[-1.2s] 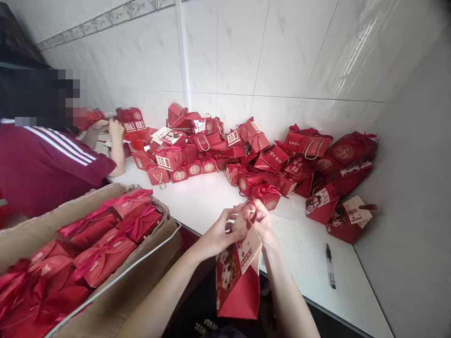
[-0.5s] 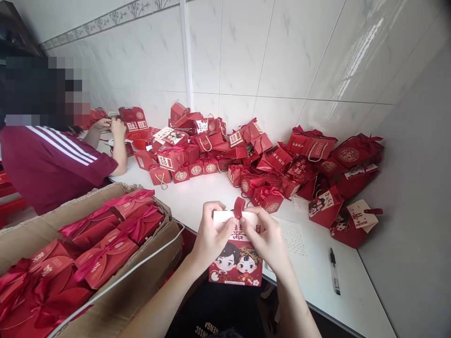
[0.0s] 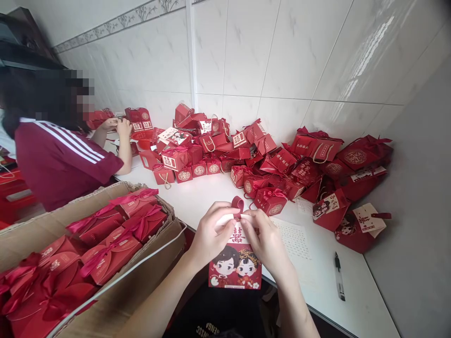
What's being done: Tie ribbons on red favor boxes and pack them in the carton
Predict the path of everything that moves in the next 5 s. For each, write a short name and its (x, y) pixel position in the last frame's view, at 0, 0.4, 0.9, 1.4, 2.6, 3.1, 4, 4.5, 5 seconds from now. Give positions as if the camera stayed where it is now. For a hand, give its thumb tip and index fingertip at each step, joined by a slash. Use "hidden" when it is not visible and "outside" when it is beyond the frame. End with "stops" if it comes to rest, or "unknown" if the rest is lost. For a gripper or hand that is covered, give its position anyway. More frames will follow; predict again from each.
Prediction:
red favor box with cartoon couple and cream flap: (235, 255) (236, 253) (237, 256) (228, 234) (76, 207) hidden hidden hidden hidden
left hand: (232, 221)/(240, 212) (234, 218)/(240, 215) (233, 214)/(241, 211) (221, 247)/(227, 212) (78, 202)/(74, 209) unknown
right hand: (245, 220)/(242, 219) (246, 219)/(243, 222) (238, 221)/(235, 220) (241, 206)/(241, 210) unknown

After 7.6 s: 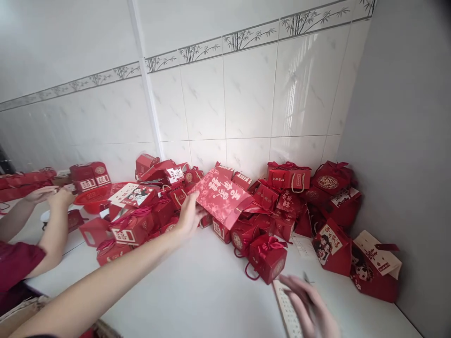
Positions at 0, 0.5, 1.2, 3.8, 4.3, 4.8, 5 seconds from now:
red floral favor box with large characters: (222, 197) outside hidden hidden hidden hidden hidden
black and clear pen: hidden (253, 322) outside hidden outside outside outside
left hand: (198, 192)/(202, 192) (150, 300)/(160, 251) (189, 287)/(190, 282) unknown

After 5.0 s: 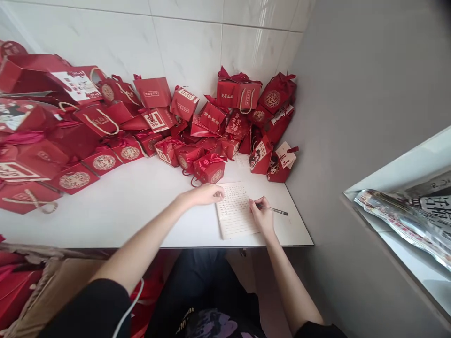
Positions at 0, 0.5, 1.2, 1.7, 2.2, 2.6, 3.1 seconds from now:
red favor box with cartoon couple and cream flap: (282, 162) (282, 162) (282, 162) (281, 163) (284, 157) (222, 204) (196, 208)
black and clear pen: (271, 208) (264, 204) (272, 203) (252, 204) stops
left hand: (218, 201)/(222, 201) (226, 216)/(232, 198) (226, 217)/(232, 198) (224, 217)/(231, 198) (226, 199)/(230, 188) (208, 158)/(209, 158) (158, 156)/(156, 174)
right hand: (250, 199)/(257, 206) (249, 204)/(257, 212) (254, 203)/(262, 212) (279, 174)/(277, 167) (293, 148)/(301, 145) (220, 169)/(224, 163) (180, 183)/(163, 180)

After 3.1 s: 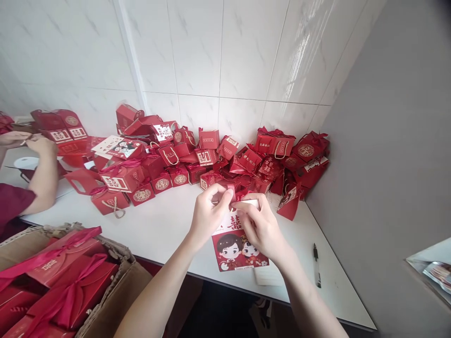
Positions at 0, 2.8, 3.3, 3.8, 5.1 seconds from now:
black and clear pen: (316, 265) (316, 265) (316, 265) (323, 253) (319, 251)

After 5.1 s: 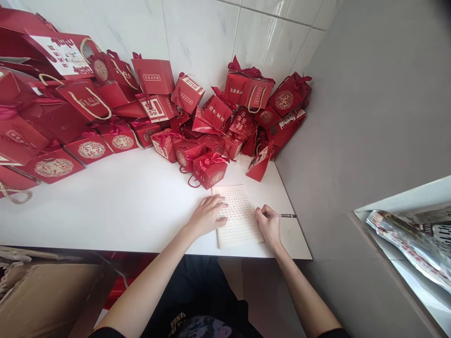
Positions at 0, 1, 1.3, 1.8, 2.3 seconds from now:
red favor box with bride and groom picture: (259, 163) (231, 194) (194, 218) (178, 239) (182, 234)
black and clear pen: (280, 215) (285, 194) (262, 201) (209, 225) (216, 230)
left hand: (225, 218)/(227, 208) (209, 169)/(208, 153) (182, 192)/(184, 196) (147, 205)/(171, 191) (148, 206)/(164, 175)
right hand: (257, 208)/(265, 219) (251, 159)/(252, 168) (204, 178)/(215, 193) (155, 184)/(176, 195) (175, 200)/(174, 206)

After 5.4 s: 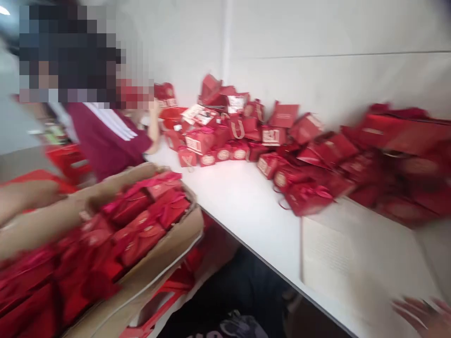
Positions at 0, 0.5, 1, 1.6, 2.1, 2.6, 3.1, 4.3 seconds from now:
red floral favor box with large characters: hidden (316, 151) (316, 151) (316, 151) (316, 151) (316, 151) (316, 155) (264, 216)
black and clear pen: hidden outside (429, 314) (430, 311) (448, 321) (344, 212) (327, 173) (323, 206)

